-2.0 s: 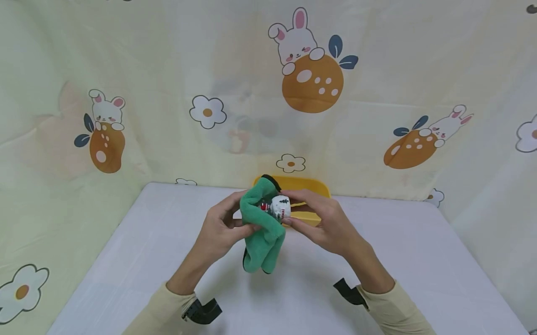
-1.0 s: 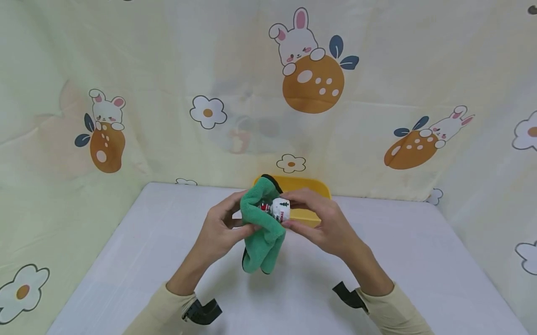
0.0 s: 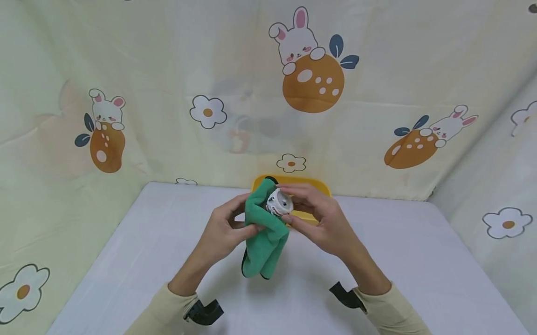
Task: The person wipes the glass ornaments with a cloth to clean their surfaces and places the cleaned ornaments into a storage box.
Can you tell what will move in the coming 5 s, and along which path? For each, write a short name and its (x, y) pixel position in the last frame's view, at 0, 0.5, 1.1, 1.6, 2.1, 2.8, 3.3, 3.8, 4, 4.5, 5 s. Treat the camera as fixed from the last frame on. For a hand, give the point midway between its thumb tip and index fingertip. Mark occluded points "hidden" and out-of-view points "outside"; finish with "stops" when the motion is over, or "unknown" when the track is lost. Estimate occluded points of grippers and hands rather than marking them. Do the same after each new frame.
green cleaning cloth: (264, 231) (266, 233) (266, 232) (265, 230) (259, 223) (260, 220) (264, 218) (261, 219) stops
snow globe with red figure: (278, 204) (281, 206) (286, 206) (291, 202) (291, 200) (279, 209) (281, 203) (286, 202) (281, 200) stops
left hand: (271, 209) (272, 211) (273, 210) (271, 209) (264, 206) (266, 200) (270, 203) (270, 204) (269, 201) stops

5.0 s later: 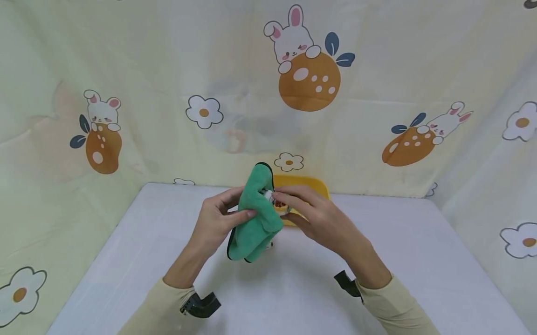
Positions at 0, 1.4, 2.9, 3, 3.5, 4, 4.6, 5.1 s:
left hand: (264, 199) (262, 199) (261, 198) (262, 198) (261, 198) (261, 198) (261, 201) (250, 204)
right hand: (287, 209) (283, 210) (281, 207) (282, 205) (286, 198) (282, 209) (283, 202) (293, 197)

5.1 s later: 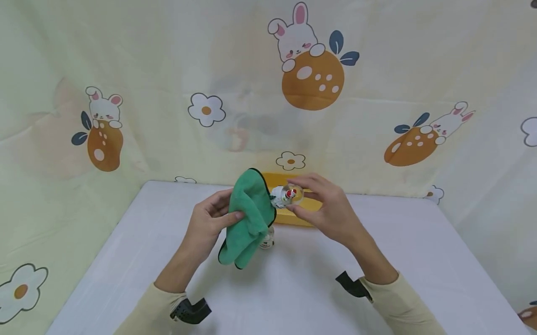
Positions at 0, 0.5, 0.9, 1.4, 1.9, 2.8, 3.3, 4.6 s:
green cleaning cloth: (248, 218) (234, 219) (221, 220) (205, 221) (194, 223) (212, 219) (228, 215) (264, 210)
snow globe with red figure: (286, 195) (300, 193) (304, 192) (305, 194) (307, 200) (306, 204) stops
snow globe with pale figure: (268, 238) (268, 238) (268, 238) (268, 238) (268, 238) (268, 238) (264, 239) (276, 201)
left hand: (252, 203) (238, 205) (225, 205) (210, 207) (198, 208) (217, 205) (233, 201) (274, 193)
right hand: (296, 196) (308, 191) (311, 187) (311, 189) (312, 193) (278, 225) (276, 233) (281, 193)

